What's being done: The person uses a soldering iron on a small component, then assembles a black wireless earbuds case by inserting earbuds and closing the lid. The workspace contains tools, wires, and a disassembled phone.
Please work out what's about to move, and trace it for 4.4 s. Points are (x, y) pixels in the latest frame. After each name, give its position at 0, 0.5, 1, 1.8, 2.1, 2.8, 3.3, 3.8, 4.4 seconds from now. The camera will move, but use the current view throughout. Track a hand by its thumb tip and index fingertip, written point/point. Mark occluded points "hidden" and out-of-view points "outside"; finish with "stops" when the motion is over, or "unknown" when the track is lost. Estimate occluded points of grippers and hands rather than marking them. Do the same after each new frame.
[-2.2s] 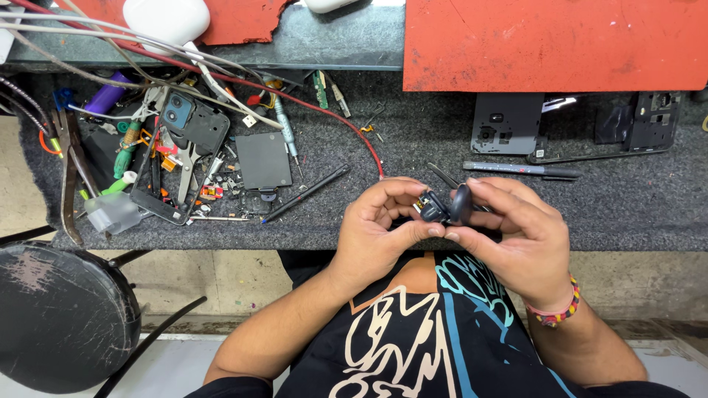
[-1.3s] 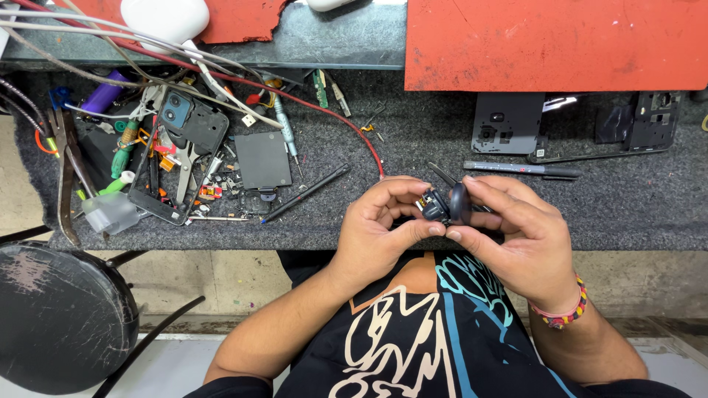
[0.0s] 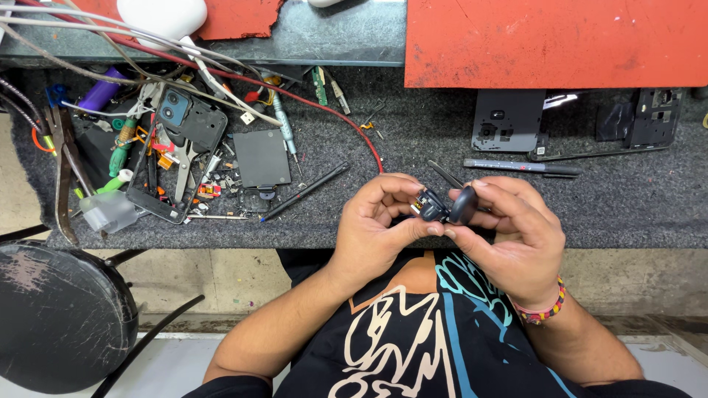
black earbuds case inner tray with circuitry: (430, 206) (430, 206) (431, 205) (428, 203) (418, 195) (430, 210) (439, 221) (446, 231) (437, 203)
black oval earbuds case lid: (464, 206) (458, 205) (450, 205) (442, 202) (434, 196) (434, 206) (433, 235) (442, 244) (432, 218)
left hand: (432, 227)/(418, 192) (430, 228)/(420, 192) (431, 227)/(427, 191) (428, 226)/(431, 186) (422, 213)/(418, 165) (421, 217)/(424, 184) (415, 245)/(421, 227) (430, 256)/(433, 226) (418, 225)/(423, 200)
right hand: (453, 226)/(473, 185) (457, 230)/(463, 182) (455, 234)/(455, 190) (448, 231)/(449, 189) (435, 219)/(438, 182) (439, 215)/(444, 194) (446, 247)/(449, 206) (449, 259)/(466, 222) (456, 227)/(451, 192)

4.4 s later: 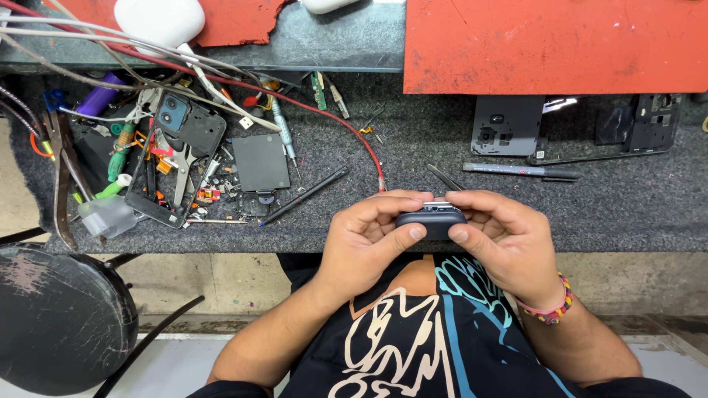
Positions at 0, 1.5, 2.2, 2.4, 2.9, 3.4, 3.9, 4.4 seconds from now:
black earbuds case inner tray with circuitry: (436, 208) (419, 217) (422, 221) (422, 226) (420, 227) (414, 227) stops
black oval earbuds case lid: (430, 223) (439, 208) (459, 205) (466, 205) (472, 217) (459, 221) (452, 222) (444, 215)
left hand: (417, 231)/(422, 205) (411, 225)/(412, 191) (408, 225)/(406, 204) (405, 236)/(406, 203) (408, 257)/(407, 209) (408, 254)/(406, 212) (410, 253)/(406, 212) (420, 252)/(407, 213)
right hand: (455, 232)/(450, 196) (456, 238)/(460, 211) (459, 243)/(481, 216) (461, 246)/(488, 221) (466, 256)/(495, 227) (457, 263)/(482, 232) (448, 263)/(474, 233) (444, 255)/(460, 230)

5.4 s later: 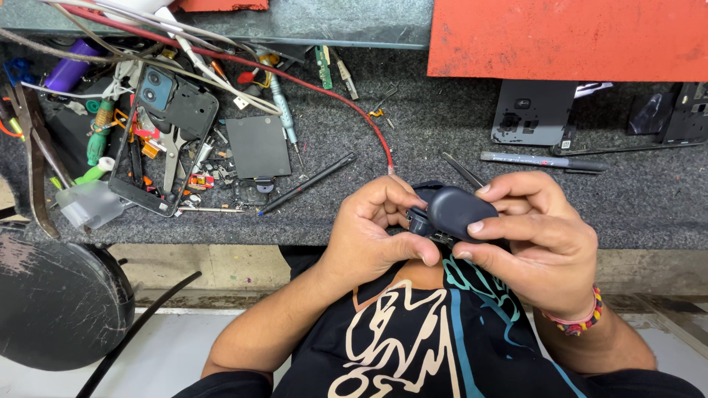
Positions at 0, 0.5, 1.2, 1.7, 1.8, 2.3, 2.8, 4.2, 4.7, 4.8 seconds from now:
black earbuds case inner tray with circuitry: (424, 224) (424, 224) (424, 223) (418, 213) (417, 210) (425, 213) (422, 212) hidden hidden hidden
black oval earbuds case lid: (461, 214) (459, 213) (457, 212) (448, 207) (447, 206) (462, 205) (464, 216) (444, 207) stops
left hand: (435, 254)/(420, 209) (435, 253)/(420, 208) (434, 247)/(418, 207) (430, 232)/(418, 204) (430, 228)/(419, 203) (433, 230)/(422, 201) (432, 232)/(418, 203) (427, 221)/(424, 191) (427, 222)/(424, 183) (427, 225)/(426, 185)
right hand: (460, 254)/(476, 229) (463, 250)/(474, 225) (462, 250)/(472, 224) (457, 243)/(465, 218) (455, 238)/(463, 216) (466, 235)/(489, 215) (454, 244)/(487, 235) (457, 230)/(463, 210) stops

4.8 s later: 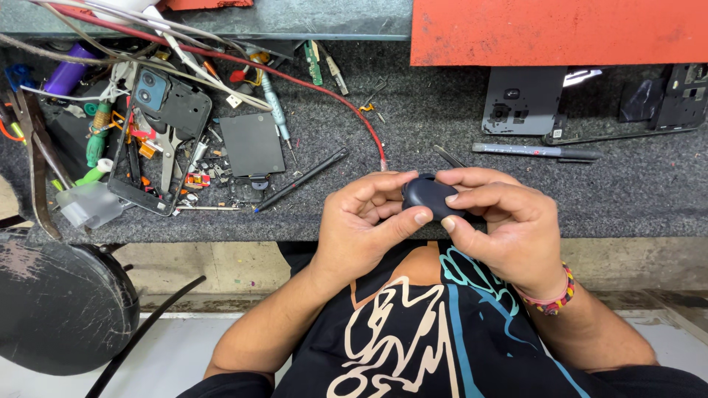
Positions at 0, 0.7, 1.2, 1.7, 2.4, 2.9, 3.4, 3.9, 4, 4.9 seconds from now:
black earbuds case inner tray with circuitry: hidden hidden (415, 201) (418, 204) (417, 203) hidden hidden hidden hidden (438, 224)
black oval earbuds case lid: (433, 198) (438, 204) (446, 204) (448, 199) (445, 199) (437, 200) (431, 199) (432, 196) (433, 195) (433, 236)
left hand: (420, 216)/(418, 177) (421, 223)/(420, 181) (421, 225)/(422, 181) (422, 224)/(422, 183) (423, 221)/(422, 181) (420, 219)/(420, 178) (419, 216)/(419, 174) (415, 212)/(415, 169) (414, 213)/(416, 168) (417, 248)/(418, 226)
right hand: (450, 222)/(452, 202) (452, 230)/(459, 211) (454, 229)/(464, 214) (455, 226)/(467, 209) (453, 226)/(464, 208) (449, 225)/(457, 209) (447, 222)/(450, 207) (438, 217)/(441, 187) (436, 217)/(440, 191) (437, 254)/(443, 205)

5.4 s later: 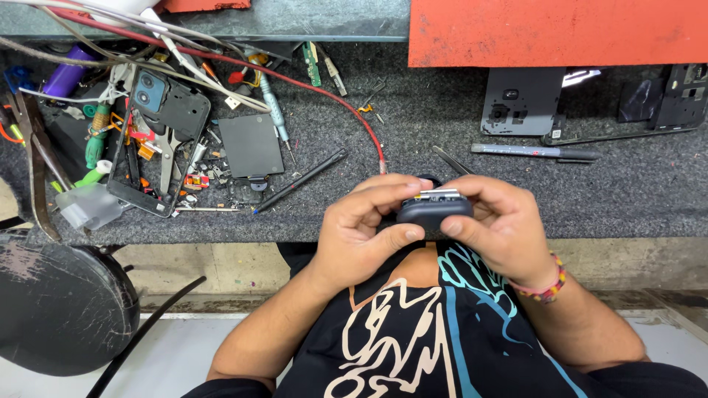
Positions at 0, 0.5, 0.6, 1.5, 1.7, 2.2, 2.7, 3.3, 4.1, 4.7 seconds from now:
black earbuds case inner tray with circuitry: (438, 197) (434, 198) (434, 199) (427, 201) (426, 200) (424, 203) (428, 212) (438, 204) (440, 201) (444, 203)
black oval earbuds case lid: (434, 214) (425, 201) (424, 194) (435, 187) (434, 186) (437, 189) (439, 197) (435, 188) hidden hidden
left hand: (417, 232)/(420, 199) (423, 225)/(422, 179) (418, 217)/(418, 174) (427, 211)/(423, 164) (426, 210)/(420, 161) (429, 213)/(421, 160) (426, 224)/(422, 171) (427, 220)/(417, 169) (431, 229)/(418, 184) (435, 230)/(421, 186)
right hand: (447, 222)/(442, 197) (443, 193)/(432, 205) (451, 201)/(435, 179) (452, 195)/(459, 173) (454, 197)/(462, 182) (459, 206)/(458, 188) (465, 214)/(453, 192) (438, 222)/(448, 172) (448, 223)/(440, 177) (449, 223)/(445, 184)

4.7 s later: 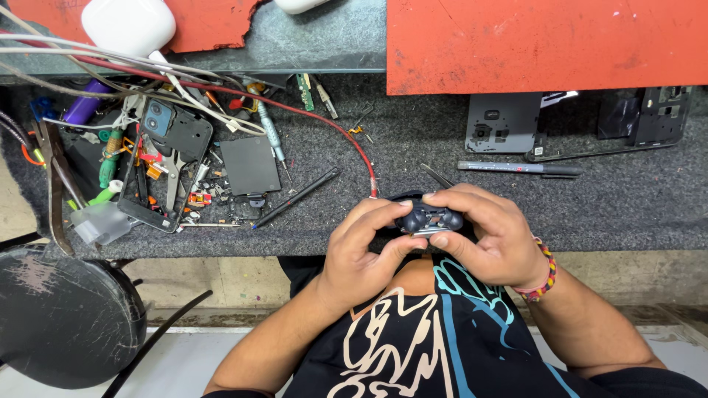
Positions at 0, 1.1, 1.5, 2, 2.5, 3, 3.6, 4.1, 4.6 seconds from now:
black earbuds case inner tray with circuitry: (429, 219) (428, 221) (440, 219) (469, 219) (445, 230) (441, 227) (439, 225) hidden hidden
black oval earbuds case lid: hidden (432, 204) (436, 204) (484, 211) (461, 229) (458, 223) (451, 228) (445, 229) (449, 238)
black hollow earbuds case bottom shell: hidden hidden (393, 228) (409, 212) (426, 226) (428, 230) (429, 227) (423, 228) (425, 232)
left hand: (421, 245)/(406, 204) (414, 248)/(410, 199) (421, 248)/(401, 193) (399, 211)/(390, 200) (429, 262)/(427, 196) (433, 273)/(431, 189) (430, 267)/(430, 196) (423, 256)/(435, 200) (424, 258)/(439, 204)
right hand: (435, 237)/(431, 201) (434, 254)/(443, 195) (444, 238)/(457, 197) (465, 235)/(506, 209) (436, 249)/(480, 238) (445, 243)/(468, 234) (459, 244)/(459, 238) (449, 250)/(454, 238) (450, 263)/(466, 250)

